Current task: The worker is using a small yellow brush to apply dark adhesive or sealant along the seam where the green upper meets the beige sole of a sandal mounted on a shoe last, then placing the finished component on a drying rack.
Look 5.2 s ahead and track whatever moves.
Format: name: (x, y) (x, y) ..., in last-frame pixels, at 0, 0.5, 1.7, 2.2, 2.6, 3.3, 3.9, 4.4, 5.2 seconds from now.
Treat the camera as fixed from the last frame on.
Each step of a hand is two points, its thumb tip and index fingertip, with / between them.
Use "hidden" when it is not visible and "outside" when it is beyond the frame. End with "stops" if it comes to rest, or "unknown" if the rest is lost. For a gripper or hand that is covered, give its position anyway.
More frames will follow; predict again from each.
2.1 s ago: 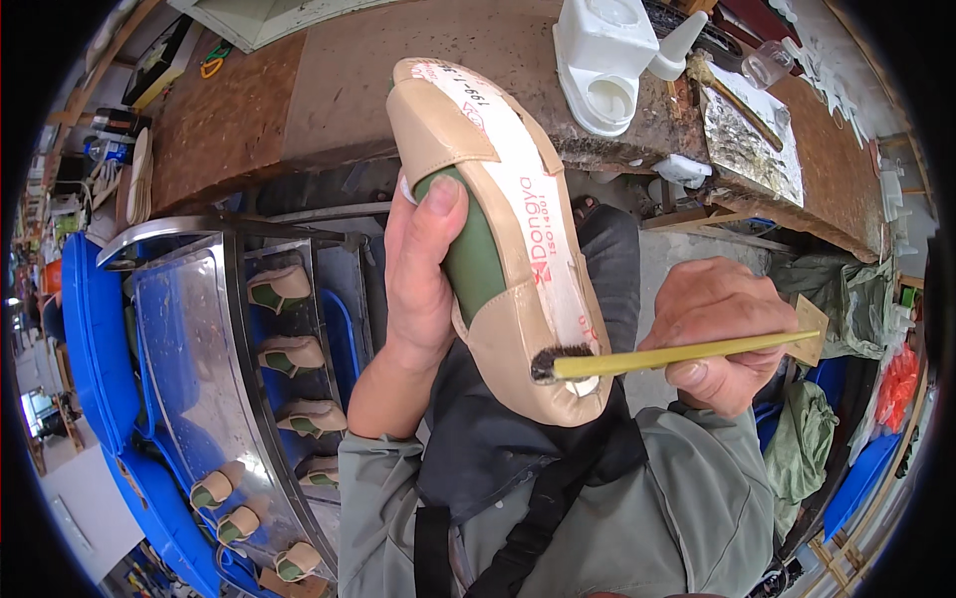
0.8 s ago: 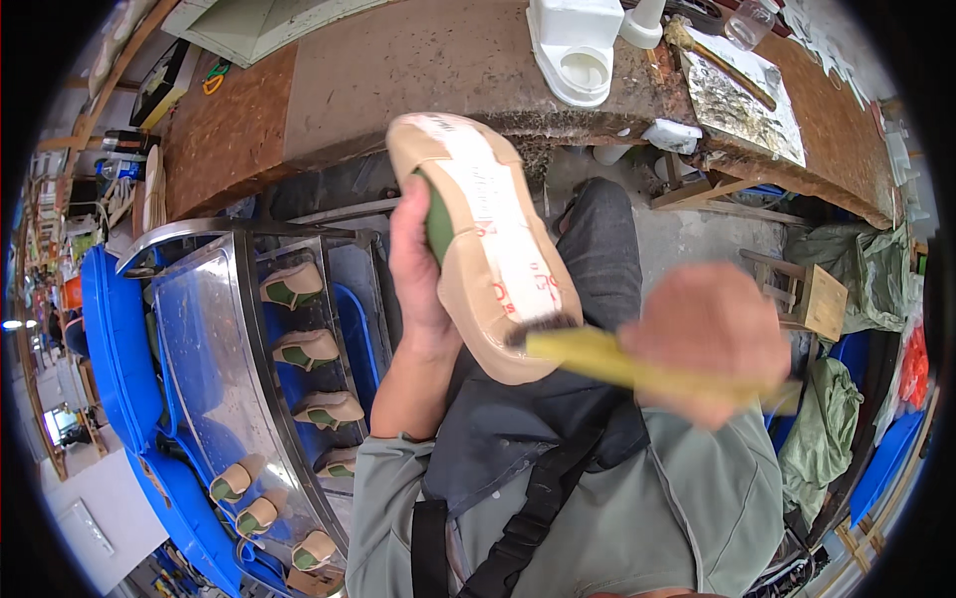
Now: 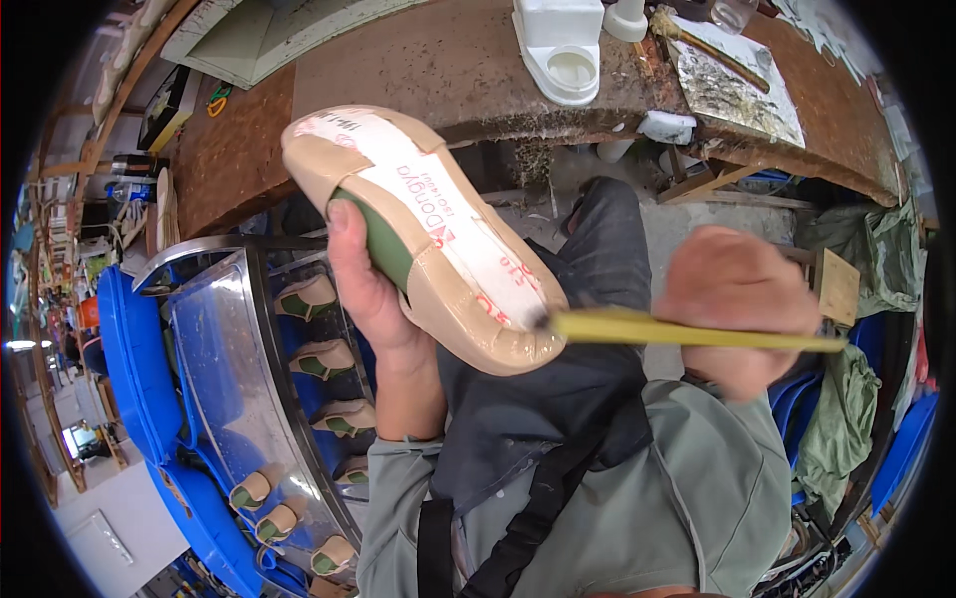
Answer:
yellow glue brush: (680, 332) (607, 251) (713, 434) (591, 60) (733, 93) hidden hidden outside (647, 87)
beige sandal on green last: (423, 236) (425, 242) (433, 237) (456, 313) (392, 247) hidden hidden hidden hidden
left hand: (330, 209)/(381, 155) (327, 247)/(355, 174) (345, 198)/(407, 145) (342, 357)/(409, 219) (308, 209)/(413, 163) unknown
right hand: (681, 394)/(677, 365) (606, 278)/(593, 240) (704, 420)/(704, 402) (548, 137)/(530, 95) (764, 77)/(735, 69) unknown

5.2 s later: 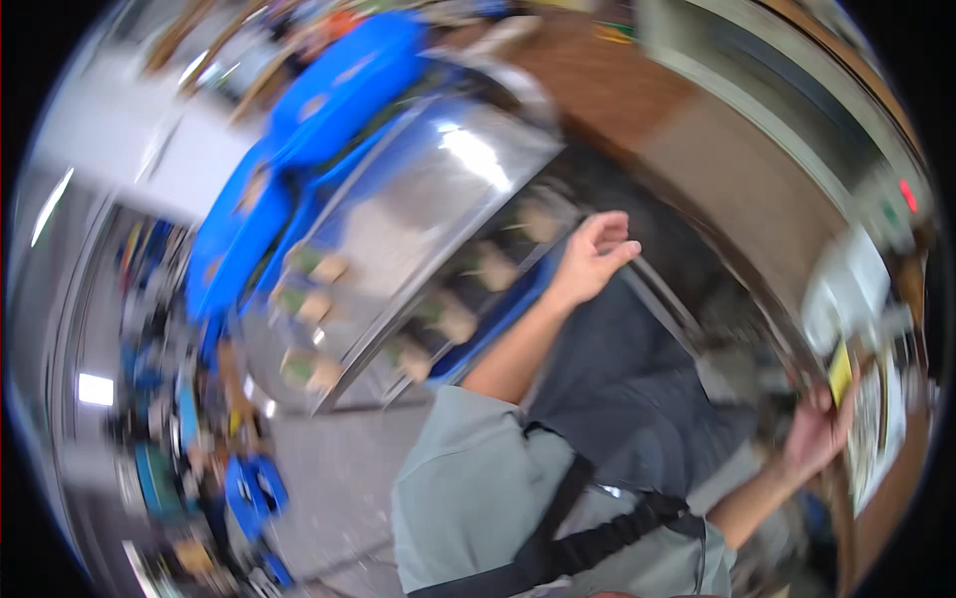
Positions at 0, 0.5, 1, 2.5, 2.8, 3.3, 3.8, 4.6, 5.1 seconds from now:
yellow glue brush: (839, 371) (776, 274) (707, 255) (854, 344) (825, 339) (819, 337) (836, 331) (827, 421) (846, 424)
beige sandal on green last: (314, 265) (300, 273) (295, 266) (774, 262) (770, 296) (779, 302) (777, 327) (772, 378) (778, 404)
left hand: (621, 247)/(612, 222) (304, 247)/(306, 270) (302, 277)/(306, 266) (747, 309)/(765, 252) (743, 307)/(739, 274) (731, 331)/(738, 291) (707, 352)/(740, 325) (712, 387)/(713, 397) (717, 395)/(717, 417)
right hand: (845, 393)/(847, 356) (790, 290)/(780, 269) (719, 278)/(690, 280) (861, 330)/(857, 325) (823, 333)/(823, 330) (818, 332)/(817, 330) (834, 331)/(838, 324) (817, 422)/(832, 412) (837, 433)/(847, 420)

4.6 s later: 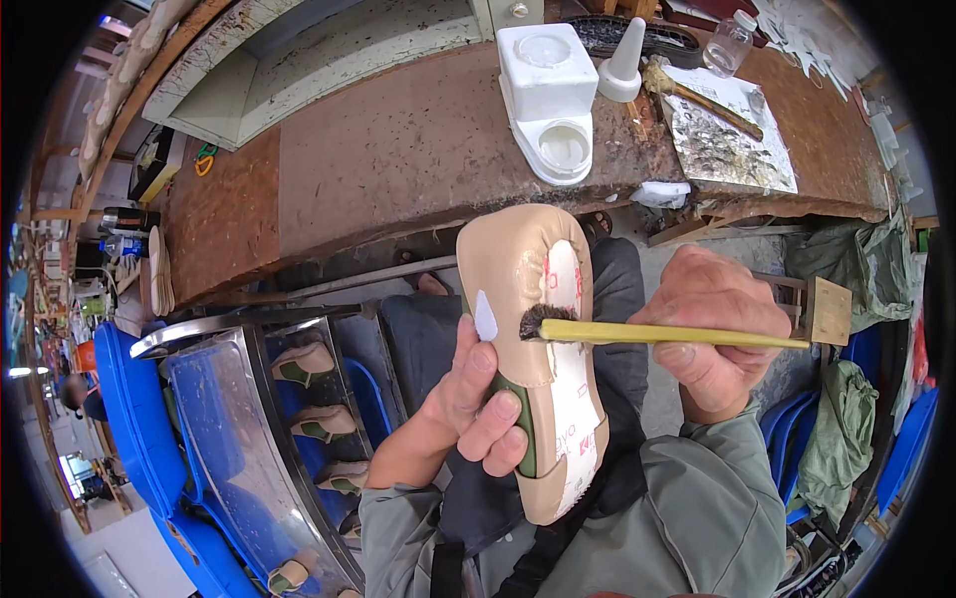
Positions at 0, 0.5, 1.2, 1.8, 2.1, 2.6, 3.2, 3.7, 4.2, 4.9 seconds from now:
yellow glue brush: (657, 333) (694, 312) (651, 429) (660, 456) (675, 467) (688, 438) (693, 446) (698, 361) (634, 154) (605, 152)
beige sandal on green last: (532, 359) (541, 380) (530, 374) (525, 373) (524, 380) (531, 381) (536, 379) (539, 386) (482, 269) (474, 223)
left hand: (531, 352)/(512, 406) (538, 362)/(527, 430) (531, 374)/(516, 416) (528, 382)/(523, 416) (534, 390)/(532, 432) (540, 385)/(548, 448) (540, 393)/(545, 452) (529, 367)/(497, 426) (484, 247)/(445, 220) (484, 228)/(431, 197)
right hand: (643, 347)/(654, 318) (691, 335)/(692, 307) (642, 442)/(657, 421) (652, 467)/(667, 448) (672, 476)/(681, 456) (696, 452)/(696, 429) (683, 461)/(693, 437) (694, 374)/(700, 350) (629, 153)/(624, 154) (602, 147)/(599, 153)

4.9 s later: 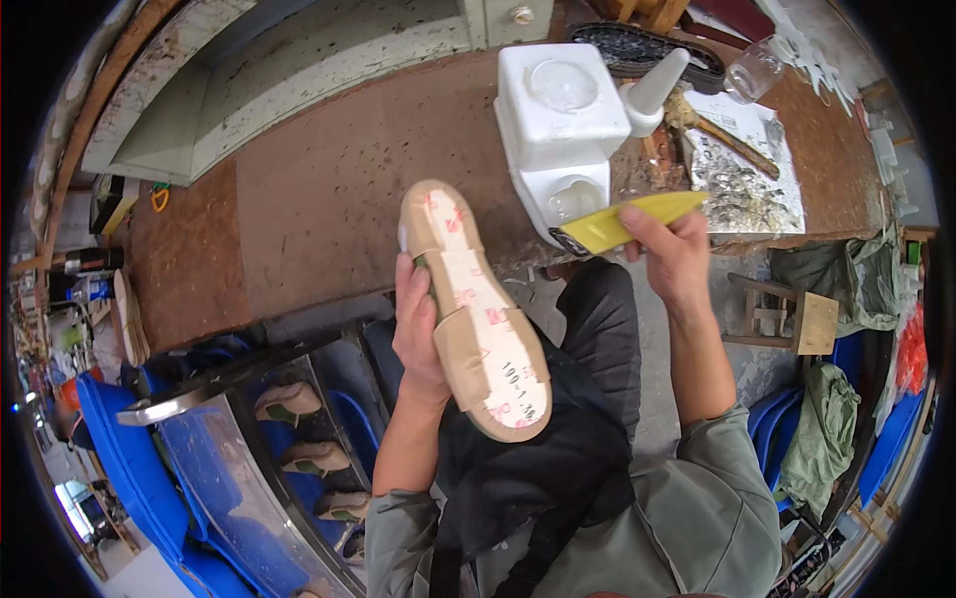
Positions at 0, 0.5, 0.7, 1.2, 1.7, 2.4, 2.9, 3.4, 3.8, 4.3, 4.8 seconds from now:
yellow glue brush: (627, 220) (625, 440) (626, 504) (636, 580) (632, 593) outside outside (675, 580) (695, 547) (706, 520) (673, 580)
beige sandal on green last: (471, 311) (490, 398) (492, 446) (506, 493) (522, 503) (542, 503) (562, 506) (580, 497) (593, 483) (596, 500) (511, 531)
left hand: (481, 305)/(420, 292) (525, 369)/(445, 418) (519, 405)/(453, 480) (521, 450)/(467, 510) (517, 453)/(464, 506) (546, 482)/(492, 467) (583, 527)/(574, 468) (587, 544)/(616, 502) (596, 539)/(629, 508) (614, 521)/(606, 442) (504, 486)/(466, 565)
right hand: (625, 215)/(619, 219) (617, 446)/(624, 419) (619, 513)/(627, 488) (632, 583)/(632, 577) (624, 597)/(630, 591) outside outside (672, 593)/(674, 574) (693, 564)/(695, 542) (705, 542)/(704, 526) (667, 589)/(669, 575)

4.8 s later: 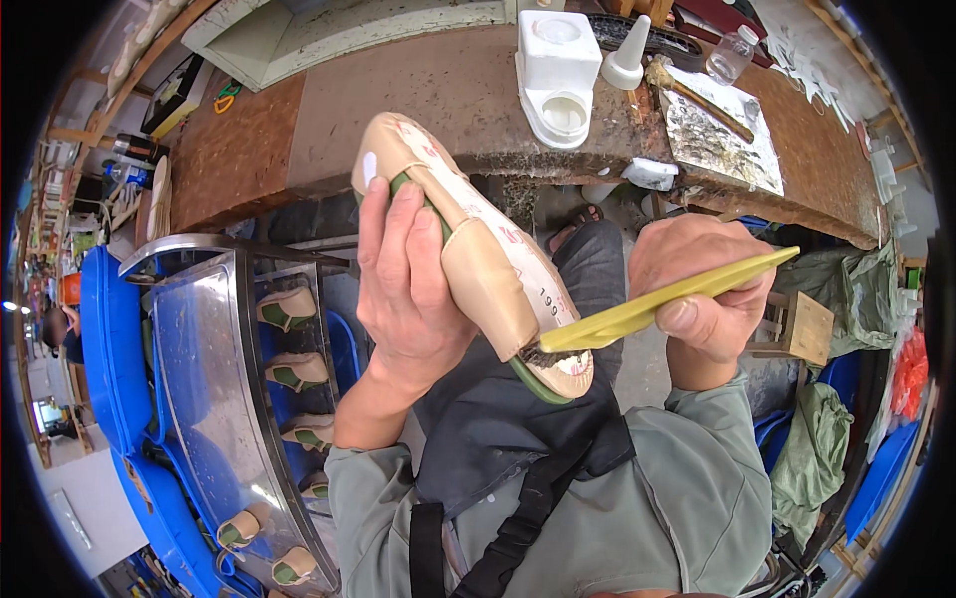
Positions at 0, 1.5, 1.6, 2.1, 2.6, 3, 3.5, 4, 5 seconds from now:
yellow glue brush: (657, 303) (615, 118) (605, 120) (593, 129) (567, 100) (583, 142) (631, 168) (621, 233) (636, 290)
beige sandal on green last: (475, 254) (385, 213) (396, 222) (447, 204) (496, 196) (495, 211) (502, 210) (490, 222) (475, 246)
left hand: (476, 240)/(426, 209) (306, 217)/(369, 167) (328, 210)/(384, 174) (410, 185)/(450, 171) (476, 225)/(500, 177) (480, 249)/(504, 184) (482, 220)/(509, 177) (472, 220)/(497, 171) (468, 261)/(473, 185)
right hand: (655, 326)/(650, 290) (605, 116)/(604, 114) (594, 116)/(593, 113) (590, 125)/(587, 128) (560, 108)/(564, 94) (576, 160)/(583, 131) (624, 198)/(625, 173) (614, 250)/(620, 218) (640, 312)/(641, 282)

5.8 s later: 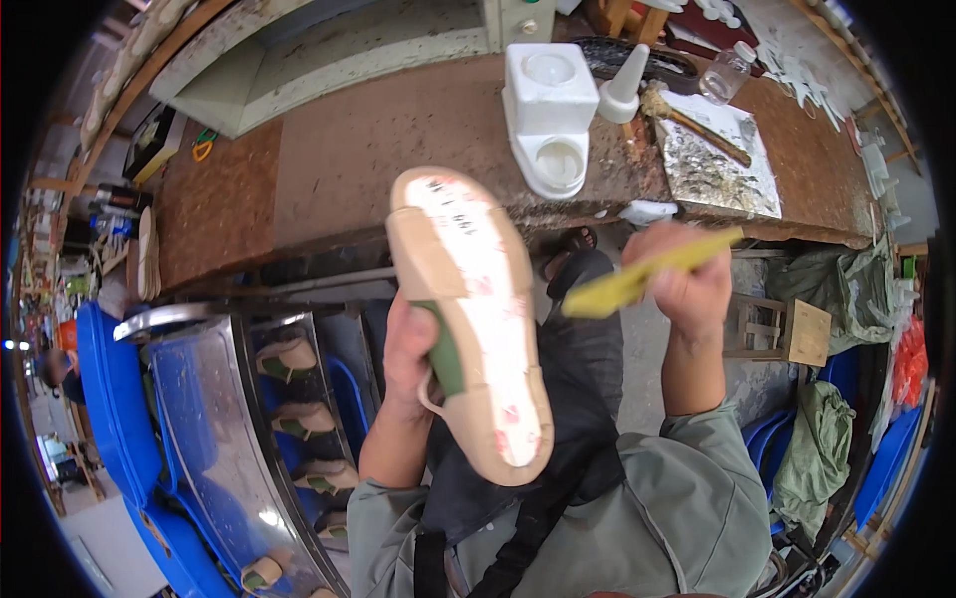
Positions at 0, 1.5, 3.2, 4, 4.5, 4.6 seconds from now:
yellow glue brush: (650, 271) (580, 385) (622, 505) (571, 504) (480, 193) (512, 373)
beige sandal on green last: (471, 321) (434, 307) (446, 348) (374, 344) (423, 389) (401, 379)
left hand: (410, 313)/(457, 252) (371, 294)/(411, 239) (377, 296)/(436, 264) (281, 363)/(311, 281) (380, 445)/(408, 307) (360, 439)/(388, 303)
right hand: (656, 265)/(646, 257) (571, 401)/(572, 373) (625, 485)/(616, 470) (579, 521)/(578, 512) (453, 286)/(418, 225) (517, 388)/(479, 360)

